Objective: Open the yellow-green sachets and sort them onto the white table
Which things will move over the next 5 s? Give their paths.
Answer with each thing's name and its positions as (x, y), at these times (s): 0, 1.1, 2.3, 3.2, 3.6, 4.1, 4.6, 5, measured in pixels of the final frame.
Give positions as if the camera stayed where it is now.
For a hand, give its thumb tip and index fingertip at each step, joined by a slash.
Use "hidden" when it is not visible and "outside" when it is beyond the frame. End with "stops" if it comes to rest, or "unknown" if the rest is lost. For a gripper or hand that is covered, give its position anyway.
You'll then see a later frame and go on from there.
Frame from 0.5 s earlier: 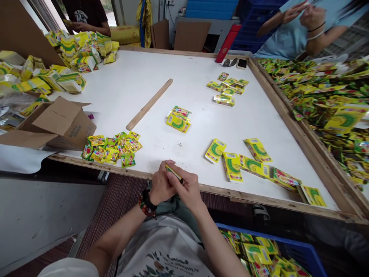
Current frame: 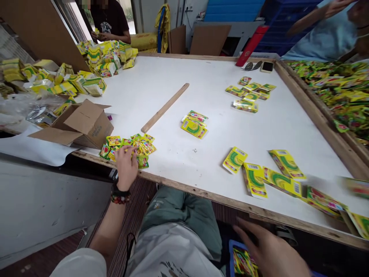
bunch of yellow-green sachets: (129, 151) (192, 170) (213, 173) hidden hidden hidden hidden hidden
yellow-green small carton: (194, 129) (194, 129) (199, 180) (197, 182) hidden hidden hidden hidden
bunch of yellow-green sachets: hidden hidden (147, 158) (147, 158) (147, 158) (147, 158) (159, 159) (192, 167)
left hand: (138, 153)/(141, 149) (184, 153)/(186, 152) (199, 183)/(201, 169) (201, 188)/(195, 169) (202, 190)/(198, 172) (124, 145)/(128, 139) (143, 147)/(140, 144) (183, 143)/(182, 145)
right hand: (230, 221)/(226, 217) (194, 166)/(192, 162) (217, 172)/(210, 159) (198, 177)/(194, 167) (193, 182)/(188, 167) (185, 181)/(178, 173) (155, 156)/(153, 155) (189, 160)/(189, 160)

